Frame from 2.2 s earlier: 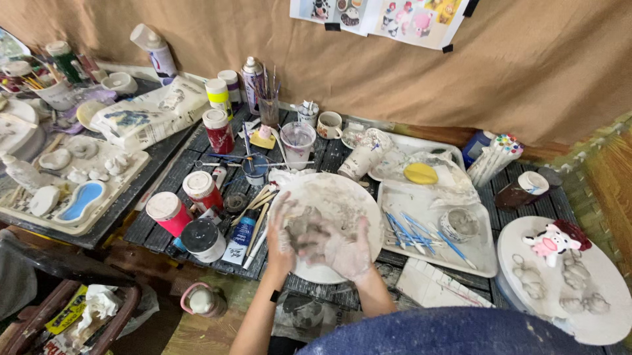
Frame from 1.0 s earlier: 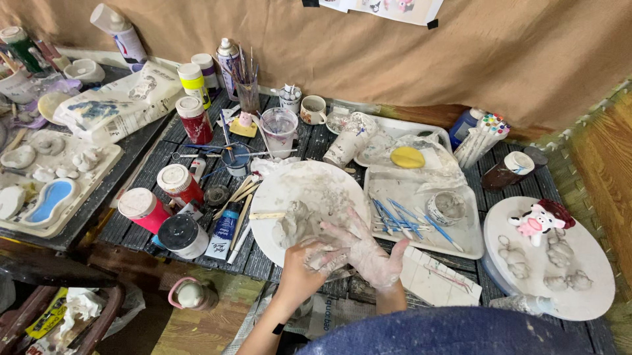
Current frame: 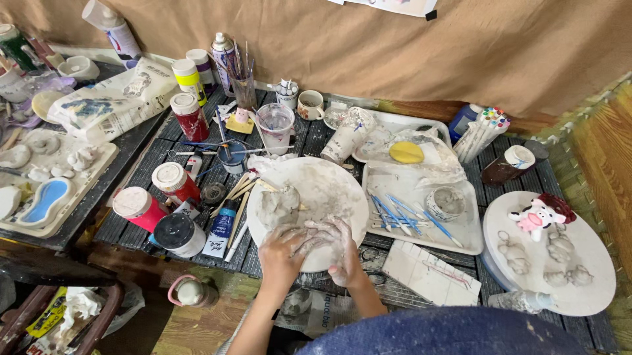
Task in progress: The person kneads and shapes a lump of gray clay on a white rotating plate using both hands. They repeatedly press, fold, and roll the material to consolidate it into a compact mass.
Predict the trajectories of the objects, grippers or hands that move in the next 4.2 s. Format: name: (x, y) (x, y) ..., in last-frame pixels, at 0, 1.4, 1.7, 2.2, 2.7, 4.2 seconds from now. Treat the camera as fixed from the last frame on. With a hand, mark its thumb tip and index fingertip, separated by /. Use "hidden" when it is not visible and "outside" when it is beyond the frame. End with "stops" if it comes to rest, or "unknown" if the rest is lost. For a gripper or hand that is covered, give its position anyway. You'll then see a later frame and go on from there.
lump of gray clay: (279, 205) (279, 205) (279, 205) (267, 214) (275, 215) (272, 215)
left hand: (309, 245)/(307, 233) (316, 235)/(314, 226) (306, 229)/(300, 224) (293, 218)/(267, 199) (298, 227)/(253, 195) (311, 246)/(308, 238)
right hand: (335, 270)/(333, 215) (341, 224)/(337, 220) (343, 226)/(332, 222) (366, 217)/(353, 216) (370, 216)/(358, 225) (324, 237)/(321, 240)

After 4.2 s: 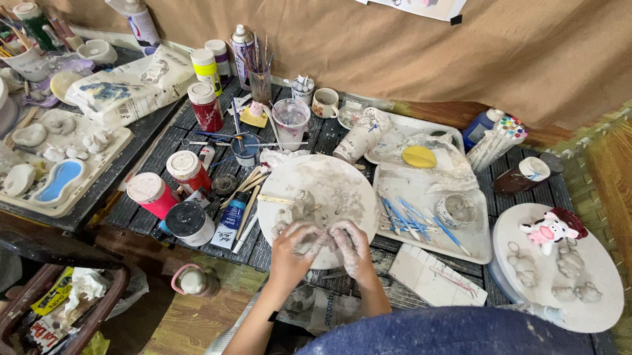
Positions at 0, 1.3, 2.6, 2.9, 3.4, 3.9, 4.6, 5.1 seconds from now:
lump of gray clay: (298, 210) (298, 210) (301, 202) (316, 218) (335, 229) (329, 232) (329, 224) (329, 223)
flat wooden sculpting tool: (275, 199) (275, 199) (275, 199) (275, 199) hidden hidden hidden (295, 228)
left hand: (324, 240)/(321, 232) (326, 250)/(330, 235) (308, 216)/(282, 190) (281, 227)/(276, 203) (344, 257)/(307, 204) (322, 260)/(304, 218) (303, 248)/(297, 220) (288, 237)/(286, 216)
right hand: (336, 233)/(332, 236) (344, 227)/(339, 225) (420, 217)/(395, 213) (414, 212)/(409, 249) (369, 211)/(362, 236) (336, 197)/(337, 222) (351, 210)/(333, 232) (309, 238)/(315, 207)

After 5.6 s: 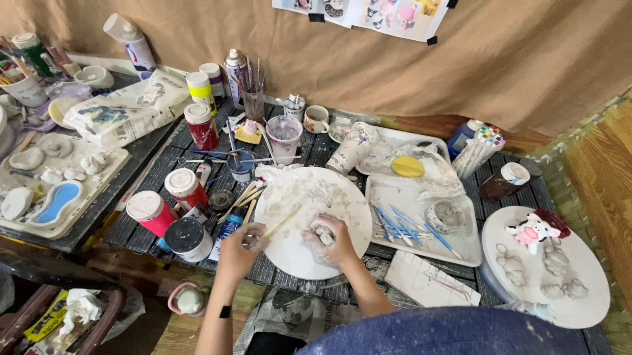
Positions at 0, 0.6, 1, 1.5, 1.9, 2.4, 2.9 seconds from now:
flat wooden sculpting tool: (280, 223) (244, 222) (247, 227) stops
left hand: (267, 240)/(264, 228) (243, 229)/(231, 216) (341, 247)/(323, 217) (323, 222)/(319, 224) (338, 247)/(343, 226) (332, 250)/(329, 237) (318, 252)/(305, 226)
right hand: (305, 238)/(314, 232) (311, 237)/(311, 221) (384, 211)/(358, 209) (391, 214)/(374, 241) (382, 220)/(356, 246) (375, 221)/(351, 243) (371, 218)/(348, 232)

